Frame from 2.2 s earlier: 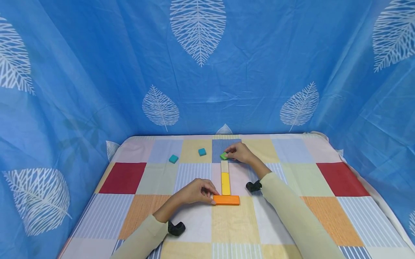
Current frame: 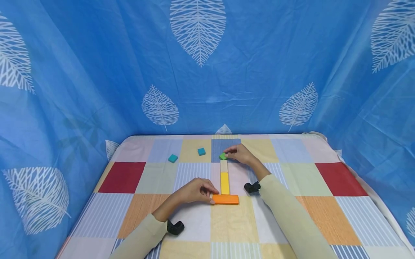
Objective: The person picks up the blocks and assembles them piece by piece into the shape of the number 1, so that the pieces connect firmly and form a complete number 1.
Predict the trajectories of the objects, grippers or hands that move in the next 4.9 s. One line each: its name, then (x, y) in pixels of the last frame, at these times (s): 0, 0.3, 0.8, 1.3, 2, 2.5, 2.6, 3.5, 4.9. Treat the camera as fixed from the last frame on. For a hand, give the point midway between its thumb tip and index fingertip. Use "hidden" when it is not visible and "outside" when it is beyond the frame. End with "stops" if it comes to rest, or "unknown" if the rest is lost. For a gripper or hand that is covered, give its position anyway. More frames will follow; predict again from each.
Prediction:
teal square block: (201, 152) (201, 152) (201, 152) (201, 152) (201, 152) (201, 152) (201, 152) (202, 152) (212, 158)
left hand: (218, 200) (216, 199) (216, 193) (209, 172) (202, 150) (203, 150) (203, 150) (203, 153) (213, 158)

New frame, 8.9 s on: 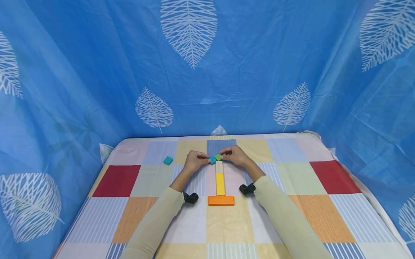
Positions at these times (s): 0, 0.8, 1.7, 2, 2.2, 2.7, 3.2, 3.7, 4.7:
left hand: (211, 159) (211, 159) (211, 159) (211, 159) (211, 158) (202, 152) (191, 151) (179, 151) (166, 154)

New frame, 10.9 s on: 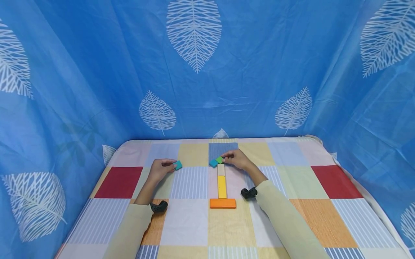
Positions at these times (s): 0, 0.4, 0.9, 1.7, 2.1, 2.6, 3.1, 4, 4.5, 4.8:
teal square block: (178, 165) (179, 164) (182, 165) (189, 167) (193, 167) (200, 167) (206, 169) stops
left hand: (177, 164) (177, 164) (180, 164) (186, 166) (191, 166) (199, 166) (205, 168) (205, 169) stops

